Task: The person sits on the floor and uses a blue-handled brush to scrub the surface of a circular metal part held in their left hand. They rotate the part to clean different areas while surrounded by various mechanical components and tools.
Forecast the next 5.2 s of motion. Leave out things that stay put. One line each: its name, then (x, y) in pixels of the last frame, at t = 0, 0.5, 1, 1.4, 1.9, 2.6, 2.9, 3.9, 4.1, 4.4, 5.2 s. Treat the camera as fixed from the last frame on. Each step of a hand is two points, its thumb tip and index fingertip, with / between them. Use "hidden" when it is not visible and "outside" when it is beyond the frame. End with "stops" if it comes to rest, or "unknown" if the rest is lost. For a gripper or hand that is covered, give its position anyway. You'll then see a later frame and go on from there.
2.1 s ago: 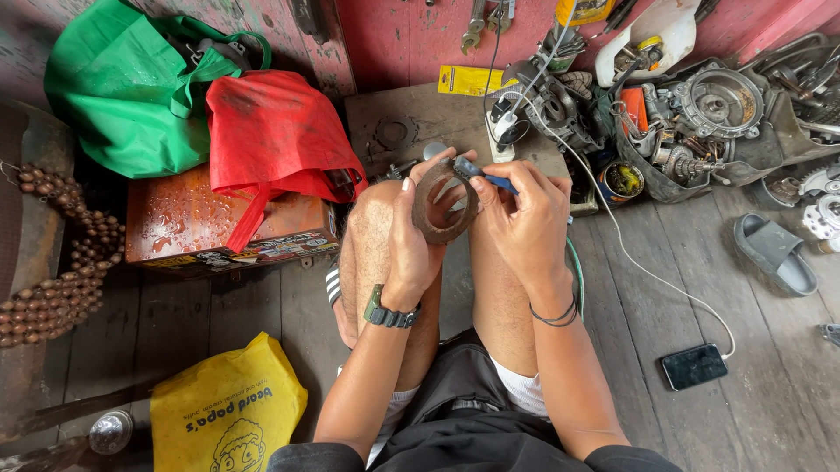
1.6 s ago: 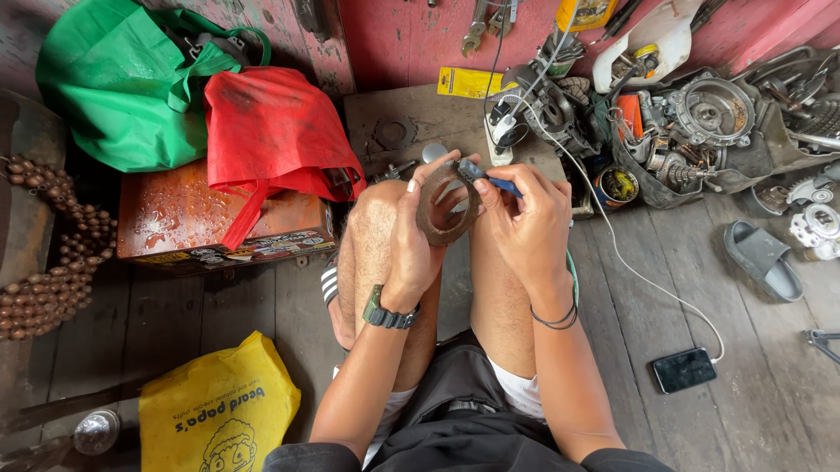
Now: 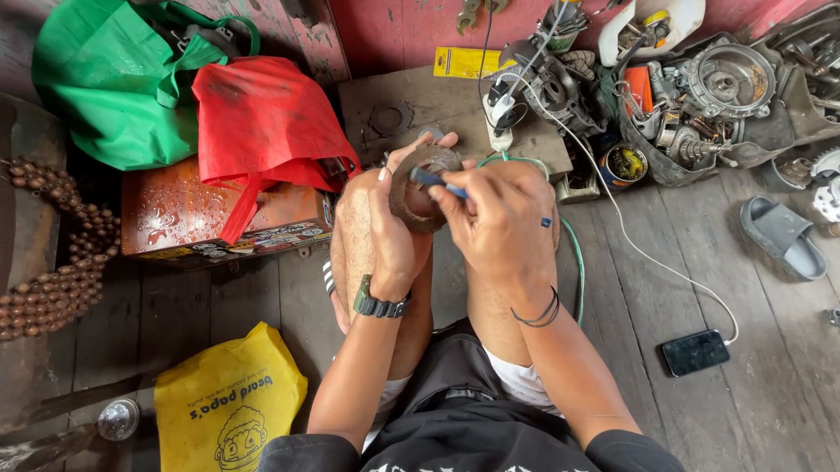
rusty metal ring plate: (424, 189) (422, 190) (417, 195) (413, 191) (402, 193) (405, 193) (401, 196) (439, 194) (442, 192) (437, 184) (463, 159)
blue-handled brush: (453, 189) (459, 182) (450, 192) (429, 212) (444, 203) (413, 222) (423, 217) (446, 202) (455, 195) (445, 193) (490, 207)
left hand: (383, 170)/(428, 134) (381, 171)/(423, 135) (377, 178)/(421, 139) (370, 180)/(414, 140) (346, 183)/(395, 138) (359, 187)/(406, 144) (361, 190)/(407, 145) (393, 183)/(438, 148) (401, 179)/(444, 147) (396, 171)/(443, 136) (478, 155)/(522, 131)
right hand: (436, 187)/(449, 182) (439, 183)/(452, 174) (427, 188)/(445, 182) (414, 213)/(428, 204) (420, 203)/(434, 198) (394, 221)/(405, 211) (410, 215)/(419, 209) (454, 212)/(466, 203) (463, 198)/(481, 207) (456, 203)/(471, 197) (486, 199)/(481, 188)

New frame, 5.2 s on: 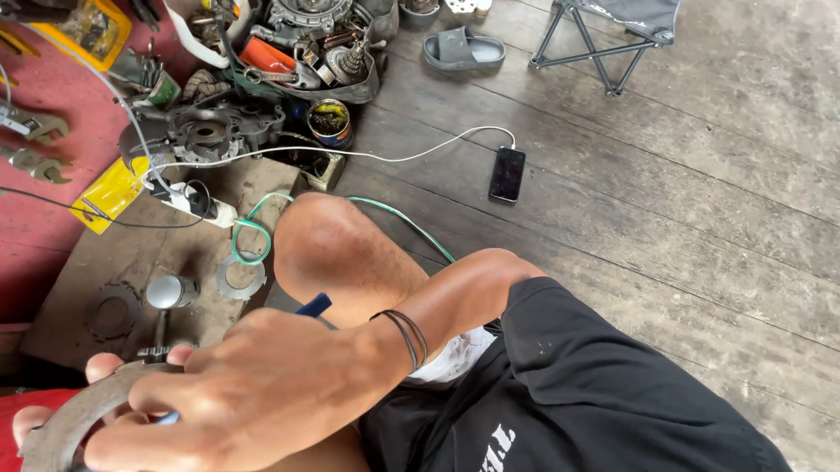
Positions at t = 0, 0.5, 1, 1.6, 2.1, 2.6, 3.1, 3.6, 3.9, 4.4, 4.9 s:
rusty metal ring plate: (89, 417) (152, 373) (119, 391) (146, 382) (159, 386) (185, 382) (198, 380) (150, 393) (169, 369) (176, 375) (173, 364)
blue-handled brush: (171, 418) (143, 412) (92, 414) (118, 396) (138, 406) (164, 400) (173, 385) (135, 412) (150, 402) (150, 391) (156, 401)
left hand: (92, 401)/(126, 304) (77, 412)/(109, 319) (28, 432)/(73, 329) (62, 416)/(92, 319) (79, 424)/(106, 329) (98, 417)/(137, 316) (112, 412)/(148, 309) (57, 443)/(77, 331) (82, 419)/(94, 307) (95, 421)/(107, 312) (100, 404)/(103, 304)
right hand: (156, 419)/(130, 430) (207, 369)/(176, 377) (126, 389)/(128, 376) (140, 377)/(154, 360) (162, 390)/(172, 371) (183, 379)/(194, 368) (187, 368)/(201, 357) (148, 397)/(157, 379) (166, 391)/(142, 372) (170, 383)/(165, 369) (165, 403)/(169, 379)

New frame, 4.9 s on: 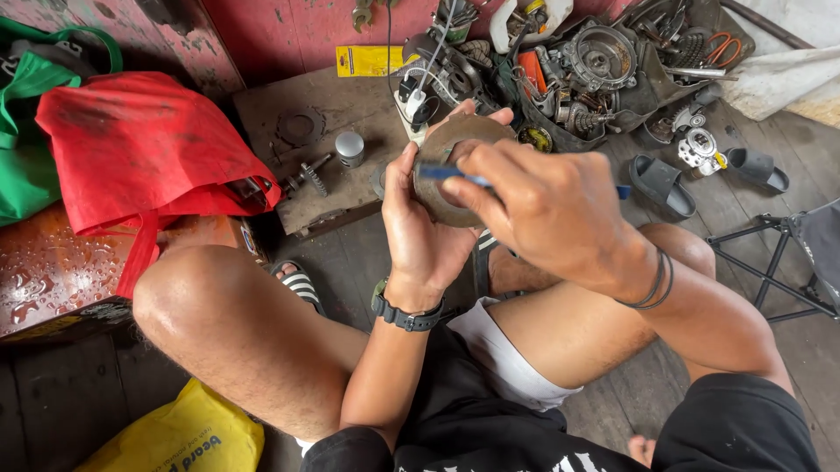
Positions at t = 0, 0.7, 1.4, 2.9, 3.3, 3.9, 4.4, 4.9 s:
blue-handled brush: (454, 174) (466, 155) (473, 162) (465, 163) (476, 154) (455, 181) (457, 175) (457, 172)
left hand: (411, 149)/(469, 100) (421, 156)/(477, 111) (426, 159)/(482, 113) (413, 156)/(466, 103) (418, 158)/(472, 110) (417, 162)/(470, 117) (417, 165)/(472, 122) (413, 165)/(461, 118)
right hand: (454, 181)/(477, 170) (473, 163)/(501, 156) (478, 166)/(507, 160) (471, 170)/(496, 155) (485, 159)/(504, 132) (460, 185)/(493, 181) (462, 182)/(487, 177) (459, 183)/(487, 171)

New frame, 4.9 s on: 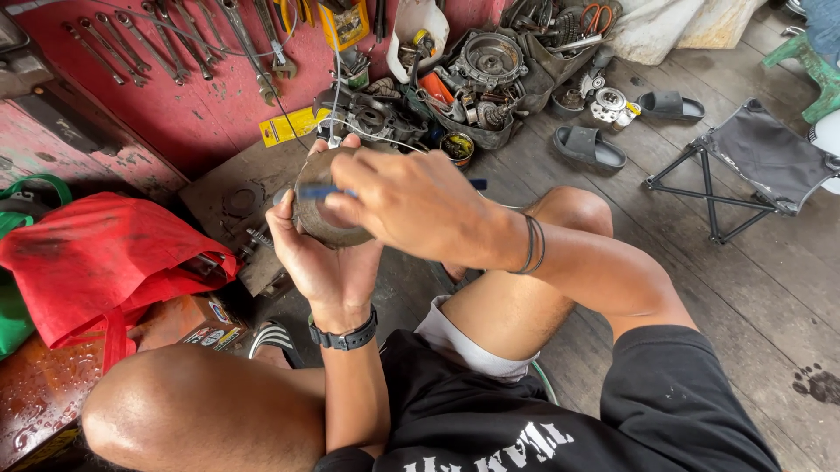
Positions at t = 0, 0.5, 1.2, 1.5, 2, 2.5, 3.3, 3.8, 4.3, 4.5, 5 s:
blue-handled brush: (328, 191) (328, 193) (330, 193) (337, 176) (327, 210) (329, 202) (333, 216) (333, 193) (338, 178) (331, 217) (334, 192)
right hand: (334, 200)/(353, 183) (337, 198)/(352, 183) (338, 202)/(350, 183) (345, 183)/(346, 159) (336, 219)/(349, 199) (341, 209)/(356, 192) (341, 225)/(355, 202) (338, 201)/(357, 185) (342, 184)/(351, 159) (343, 228)/(349, 204) (341, 199)/(355, 177)

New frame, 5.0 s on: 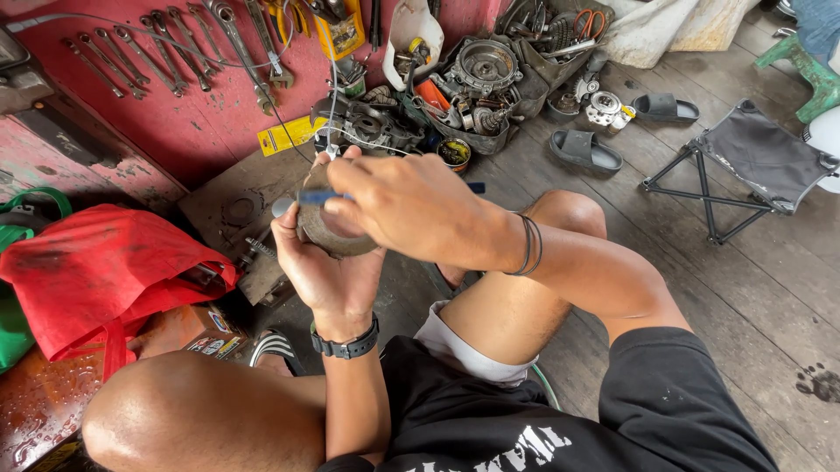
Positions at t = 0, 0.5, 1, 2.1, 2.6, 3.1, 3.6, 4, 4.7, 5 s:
blue-handled brush: (329, 197) (333, 200) (324, 236) (328, 207) (329, 214) (336, 182) (329, 201) (338, 183) (335, 211) (336, 207)
left hand: (295, 208)/(324, 158) (291, 210)/(315, 165) (290, 207)/(321, 160) (289, 202)/(322, 170) (290, 203)/(321, 166) (295, 205)/(324, 182) (293, 198)/(320, 183) (300, 207)/(324, 196) (297, 205)/(328, 159) (298, 207)/(331, 162)
right hand: (336, 204)/(350, 182) (338, 205)/(346, 194) (331, 240)/(335, 223) (334, 215)/(344, 202) (330, 219)/(339, 205) (335, 194)/(346, 179) (335, 206)/(344, 193) (339, 189)/(353, 173) (326, 230)/(339, 199) (320, 235)/(334, 190)

